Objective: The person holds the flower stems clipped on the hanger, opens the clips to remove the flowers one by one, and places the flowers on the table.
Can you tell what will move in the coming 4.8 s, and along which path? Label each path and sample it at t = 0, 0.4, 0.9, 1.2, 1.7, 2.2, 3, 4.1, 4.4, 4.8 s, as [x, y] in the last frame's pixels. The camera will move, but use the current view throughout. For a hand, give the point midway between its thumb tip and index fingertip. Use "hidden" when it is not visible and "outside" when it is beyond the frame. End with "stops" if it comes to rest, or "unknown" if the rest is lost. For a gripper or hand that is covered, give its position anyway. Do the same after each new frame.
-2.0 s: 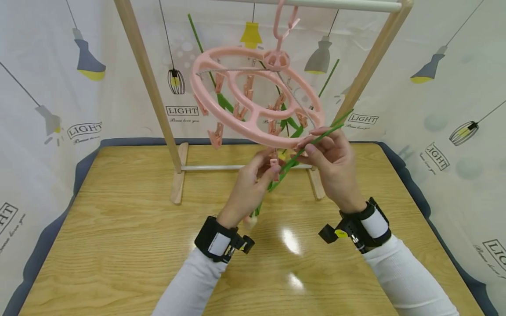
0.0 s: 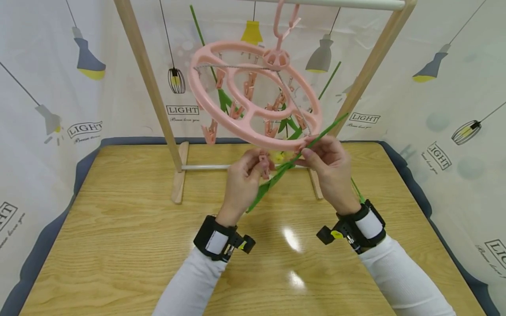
cream white tulip: [287, 166] [294, 164] [312, 168] [331, 161] [353, 160] [376, 155] [407, 155] [408, 181] [385, 149] [378, 152]
left hand: [271, 158] [264, 153] [259, 150] [256, 151] [253, 150] stops
right hand: [303, 147] [311, 141] [327, 133] [344, 128] [368, 118] [391, 111] [407, 111] [390, 137] [379, 145] [373, 155]

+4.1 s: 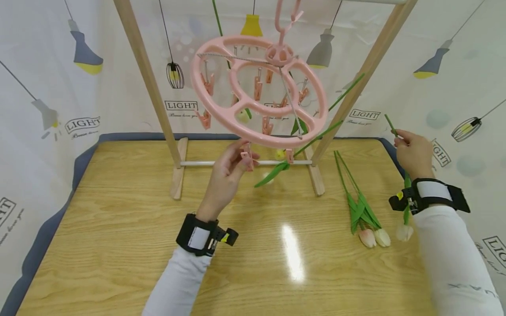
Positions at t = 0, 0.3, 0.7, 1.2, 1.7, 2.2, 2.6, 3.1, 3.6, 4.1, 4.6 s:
cream white tulip: [407, 178] [384, 146] [377, 149] [368, 153] [361, 163] [355, 169] [353, 175] [354, 178] [361, 185] stops
right hand: [390, 135] [379, 142] [373, 152] [364, 154] [359, 166] [355, 169] [352, 176] [353, 176] [356, 161] [341, 138] [313, 142]

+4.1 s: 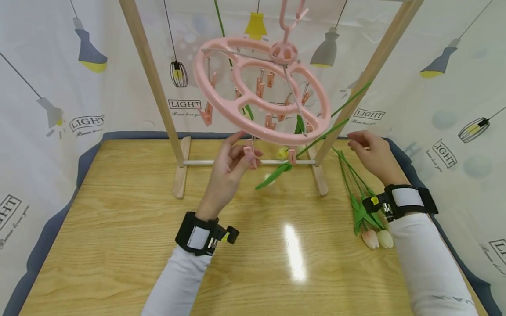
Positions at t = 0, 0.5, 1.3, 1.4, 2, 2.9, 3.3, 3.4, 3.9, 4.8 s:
white tulip with spread leaves: [296, 154] [296, 154] [292, 158] [292, 158] [290, 156] [286, 161] [292, 164] [292, 165] [291, 163] [291, 159]
left hand: [251, 143] [252, 145] [251, 144] [252, 144] [276, 160] [278, 157] [286, 162] [287, 163] [284, 163] [280, 160]
right hand: [345, 138] [317, 142] [289, 154] [288, 154] [278, 160] [284, 170] [283, 167] [285, 167] [281, 167] [294, 158]

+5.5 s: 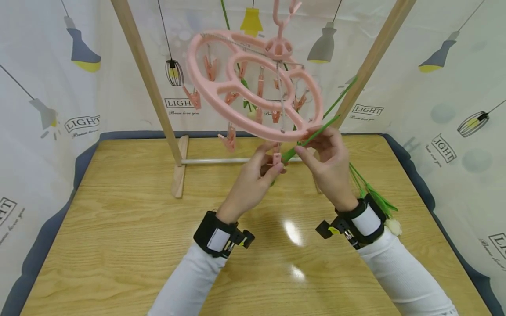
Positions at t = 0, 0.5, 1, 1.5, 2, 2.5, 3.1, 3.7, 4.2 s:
white tulip with spread leaves: [292, 153] [290, 153] [290, 153] [290, 154] [288, 157] [296, 160] [314, 158] [336, 153] [354, 150]
left hand: [282, 152] [278, 154] [276, 156] [273, 155] [270, 156] [268, 154] [270, 155] [264, 155] [260, 154]
right hand: [299, 141] [300, 139] [299, 141] [298, 141] [297, 143] [303, 138] [319, 128] [343, 116] [366, 108]

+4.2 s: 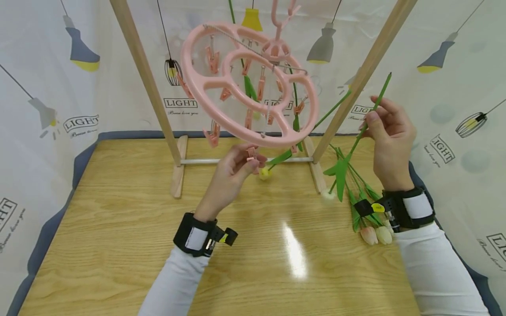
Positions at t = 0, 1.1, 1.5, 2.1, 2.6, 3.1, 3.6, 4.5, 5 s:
white tulip with spread leaves: [353, 150] [388, 149] [409, 154] [416, 169] [407, 175] [394, 181] [380, 163] [360, 174] [362, 176]
right hand: [365, 108] [392, 108] [405, 113] [407, 126] [392, 140] [381, 143] [370, 154] [354, 171] [356, 173]

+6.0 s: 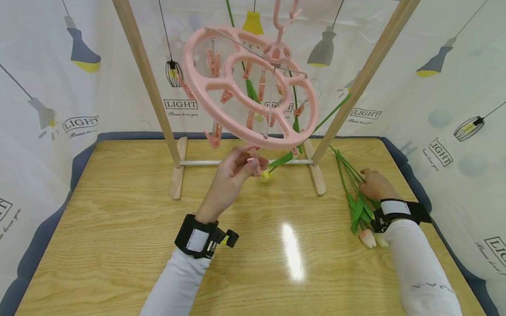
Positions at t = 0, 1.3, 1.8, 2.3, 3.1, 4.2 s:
pink round clip hanger: [251, 87] [250, 88] [249, 88] [244, 92] stops
yellow tulip: [308, 136] [308, 136] [309, 142] [306, 146] [300, 148] [291, 149]
left hand: [259, 155] [259, 154] [258, 154] [265, 156] [278, 150] [269, 156]
right hand: [356, 176] [291, 148] [290, 149] [287, 154] [276, 162] [277, 164]

